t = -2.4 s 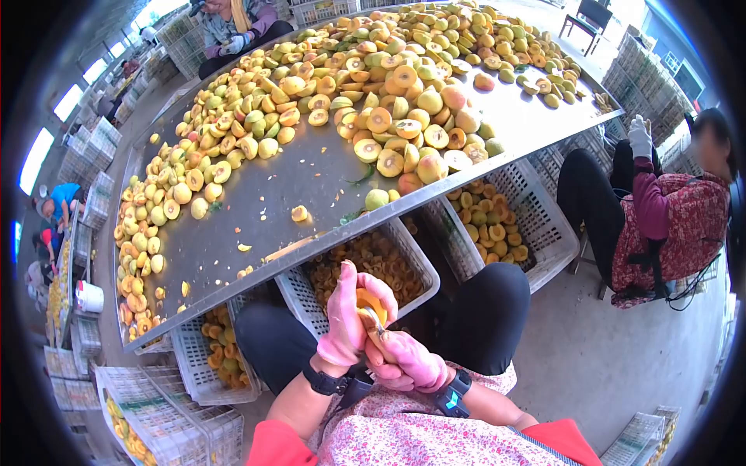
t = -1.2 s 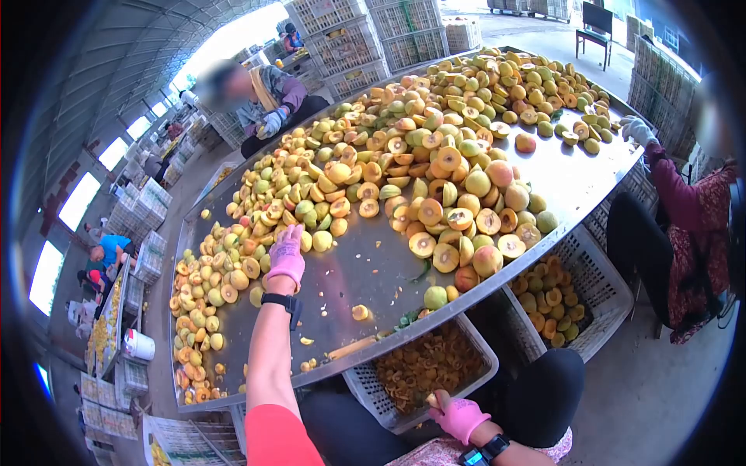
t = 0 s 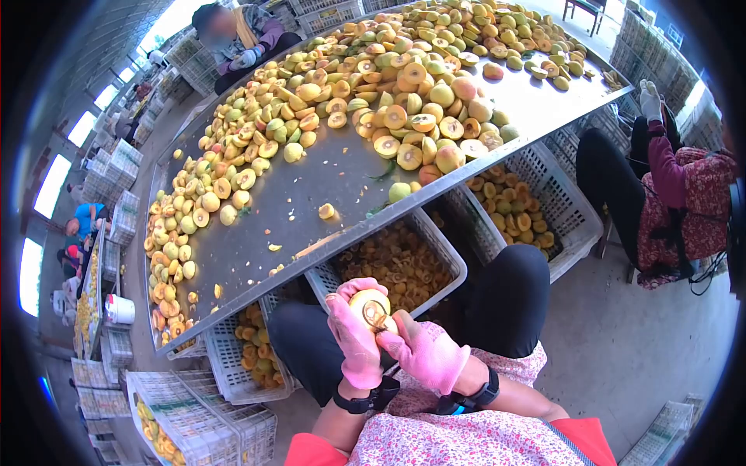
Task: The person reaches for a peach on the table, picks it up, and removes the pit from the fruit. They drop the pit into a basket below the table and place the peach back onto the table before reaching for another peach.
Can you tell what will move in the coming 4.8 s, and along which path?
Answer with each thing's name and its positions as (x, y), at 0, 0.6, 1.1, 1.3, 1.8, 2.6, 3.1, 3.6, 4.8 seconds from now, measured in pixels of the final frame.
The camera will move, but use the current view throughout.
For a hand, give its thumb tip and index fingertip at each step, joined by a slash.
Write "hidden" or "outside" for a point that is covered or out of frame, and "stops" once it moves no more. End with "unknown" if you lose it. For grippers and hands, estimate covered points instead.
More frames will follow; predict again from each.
wooden-handled pitting knife: (386, 324) (395, 321) (393, 315) (392, 312) (392, 317) (409, 302) (401, 296) (370, 295) (373, 341)
yellow peach half: (369, 308) (385, 304) (388, 296) (388, 295) (389, 297) (240, 334) hidden hidden hidden
yellow peach half: (245, 179) (245, 179) (245, 179) (245, 179) (245, 179) (245, 179) (243, 176) (271, 225) (360, 322)
left hand: (326, 299)/(370, 286) (356, 261)/(400, 291) (361, 263)/(397, 284) (373, 253)/(401, 286) (359, 260)/(400, 288) (221, 304)/(215, 300) (247, 175)/(234, 174) (263, 213)/(282, 210) (337, 300)/(367, 310)
right hand: (379, 338)/(394, 333) (388, 333)/(391, 333) (392, 322)/(397, 344) (396, 318)/(397, 345) (398, 318)/(397, 348) (406, 312)/(417, 290) (400, 307)/(405, 289) (362, 308)/(372, 302) (365, 351)/(375, 355)

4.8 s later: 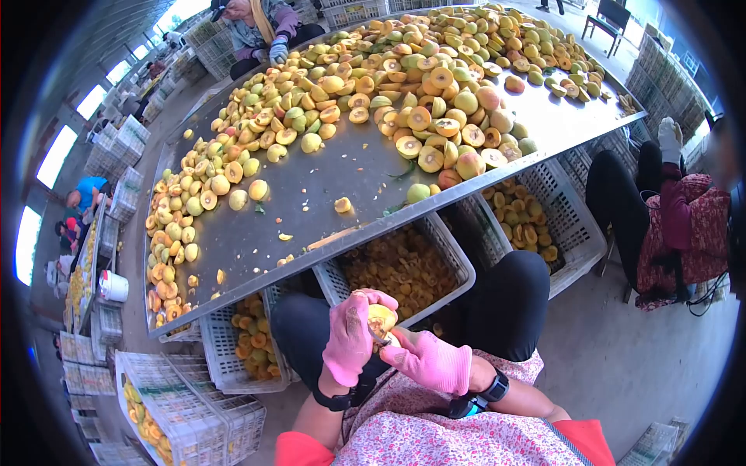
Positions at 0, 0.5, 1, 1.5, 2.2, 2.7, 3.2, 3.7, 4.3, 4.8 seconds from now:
wooden-handled pitting knife: (388, 339) (404, 333) (421, 313) (409, 306) (364, 310) (387, 318) (393, 322) (398, 317) (385, 330) (388, 322)
yellow peach half: (380, 319) (394, 305) (254, 310) hidden hidden hidden hidden hidden hidden hidden
yellow peach half: (238, 199) (238, 199) (238, 199) (239, 197) (343, 295) (374, 304) (380, 307) (386, 300) (378, 316) (382, 291)
left hand: (358, 295)/(384, 308) (354, 276)/(400, 290) (246, 300)/(241, 297) (247, 208)/(242, 189) (306, 277)/(349, 274) (333, 287)/(372, 285) (340, 286)/(377, 288) (341, 282)/(382, 274) (346, 274)/(389, 314) (350, 255)/(393, 287)
right hand: (381, 348)/(387, 354) (412, 325)/(409, 356) (418, 324)/(427, 298) (404, 318)/(414, 303) (359, 325)/(372, 315) (381, 329)/(395, 317) (386, 331)/(395, 328) (391, 325)/(394, 319) (386, 340)/(396, 363) (392, 329)/(392, 352)

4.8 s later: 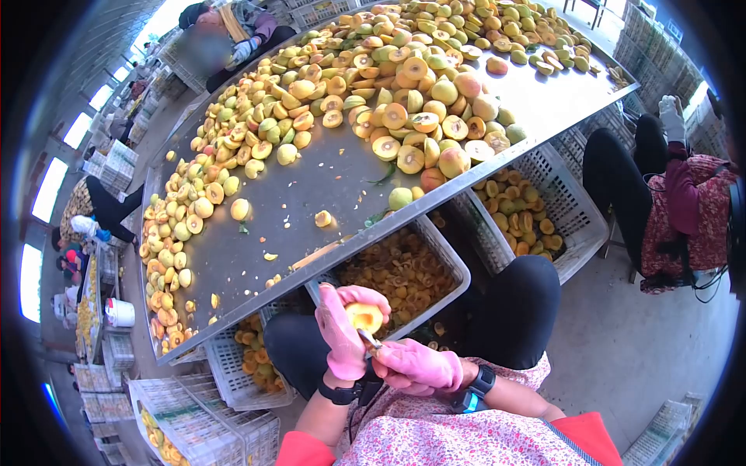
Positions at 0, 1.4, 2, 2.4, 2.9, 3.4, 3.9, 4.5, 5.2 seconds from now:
wooden-handled pitting knife: (374, 344) (373, 324) (381, 314) (418, 316) (415, 318) (427, 318) (366, 295) (372, 321) (376, 338)
yellow peach half: hidden (350, 315) (361, 311) (333, 328) hidden hidden hidden hidden hidden
yellow peach half: hidden hidden hidden hidden hidden (188, 219) (269, 258) (353, 306) (367, 322)
left hand: (325, 284)/(375, 310) (296, 298)/(348, 295) (314, 298)/(349, 294) (282, 306)/(329, 306) (187, 337)/(194, 336) (202, 217)/(190, 215) (252, 237)/(273, 236) (304, 291)/(355, 283) (340, 287)/(387, 315)
right hand: (378, 352)/(382, 373) (374, 341)/(378, 320) (383, 328)/(385, 308) (417, 328)/(425, 297) (410, 331)/(424, 315) (424, 323)/(433, 312) (358, 311)/(373, 296) (362, 341)/(384, 329) (380, 343)/(387, 371)

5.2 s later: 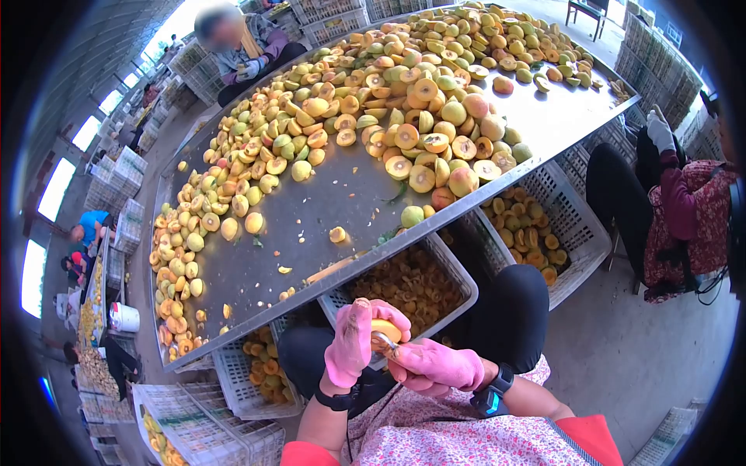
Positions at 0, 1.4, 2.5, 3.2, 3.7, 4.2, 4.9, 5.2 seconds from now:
wooden-handled pitting knife: (390, 347) (411, 319) (489, 258) (478, 244) (487, 249) (495, 260) (456, 309) (443, 315)
yellow peach half: (384, 332) (269, 359) hidden hidden hidden hidden hidden hidden
heap of peach halves: (446, 142) (446, 142) (449, 136) (417, 108) (384, 151) (380, 159) (340, 191) (321, 199)
left hand: (360, 299)/(401, 326) (225, 350)/(267, 340) (491, 139)/(479, 120) (471, 89)/(455, 85) (419, 137)/(400, 130) (452, 191)/(452, 170) (350, 253)/(333, 242) (323, 243)/(317, 237)
right hand: (395, 352)/(400, 379) (409, 334)/(415, 305) (475, 258)/(473, 251) (465, 243)/(464, 238) (478, 248)/(470, 245) (481, 265)/(476, 258) (444, 325)/(443, 312) (429, 328)/(429, 319)

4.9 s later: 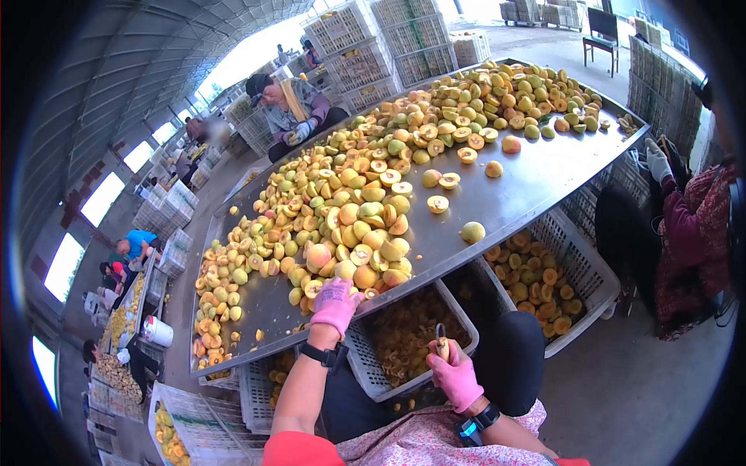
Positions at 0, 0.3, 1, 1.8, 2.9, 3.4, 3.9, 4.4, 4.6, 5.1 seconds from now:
wooden-handled pitting knife: (442, 345) (431, 349) (426, 342) (399, 363) (402, 364) (399, 365) (400, 368) (396, 370) (390, 369) (400, 361)
yellow peach half: hidden hidden (383, 291) (384, 351) (386, 351) (382, 351) (384, 354) (384, 355) (383, 358) (338, 348)
left hand: (363, 295)/(350, 286) (338, 283)/(335, 279) (384, 299)/(377, 279) (367, 337)/(385, 338) (366, 337)/(386, 339) (363, 338)/(383, 340) (365, 338)/(388, 344) (367, 335)/(394, 348) (367, 335)/(391, 356) (314, 334)/(335, 333)
right hand: (429, 357)/(431, 347) (417, 358)/(420, 352) (415, 350)/(416, 344) (394, 373)/(404, 367) (393, 374)/(405, 368) (390, 373)/(400, 369) (391, 377)/(400, 373) (386, 375)/(395, 376) (390, 373)/(392, 388) (390, 376)/(394, 363)

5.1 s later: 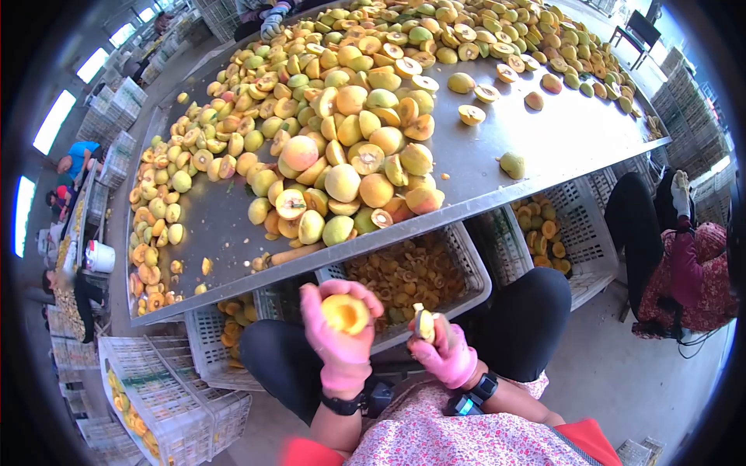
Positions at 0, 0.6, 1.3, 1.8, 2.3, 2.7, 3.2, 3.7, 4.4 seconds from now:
wooden-handled pitting knife: (423, 324) (421, 322) (420, 329) (410, 339) (408, 348) (415, 351) (414, 366) (422, 365) (426, 317)
yellow peach half: (290, 204) (290, 204) (374, 315) (401, 332) (404, 335) (411, 340) (417, 352) (410, 345) (261, 306)
left hand: (303, 289)/(340, 289) (289, 212)/(272, 203) (351, 287)/(379, 284) (361, 301)/(408, 307) (381, 302)/(407, 321) (388, 321)/(413, 325) (400, 323)/(420, 346) (386, 320)/(413, 325) (207, 294)/(250, 277)
right hand: (410, 347)/(412, 325) (419, 331)/(428, 319) (415, 348)/(421, 324) (407, 357)/(423, 342) (403, 363)/(416, 353) (411, 364)/(416, 363) (412, 374)/(413, 384) (428, 363)/(425, 388) (422, 331)/(432, 318)

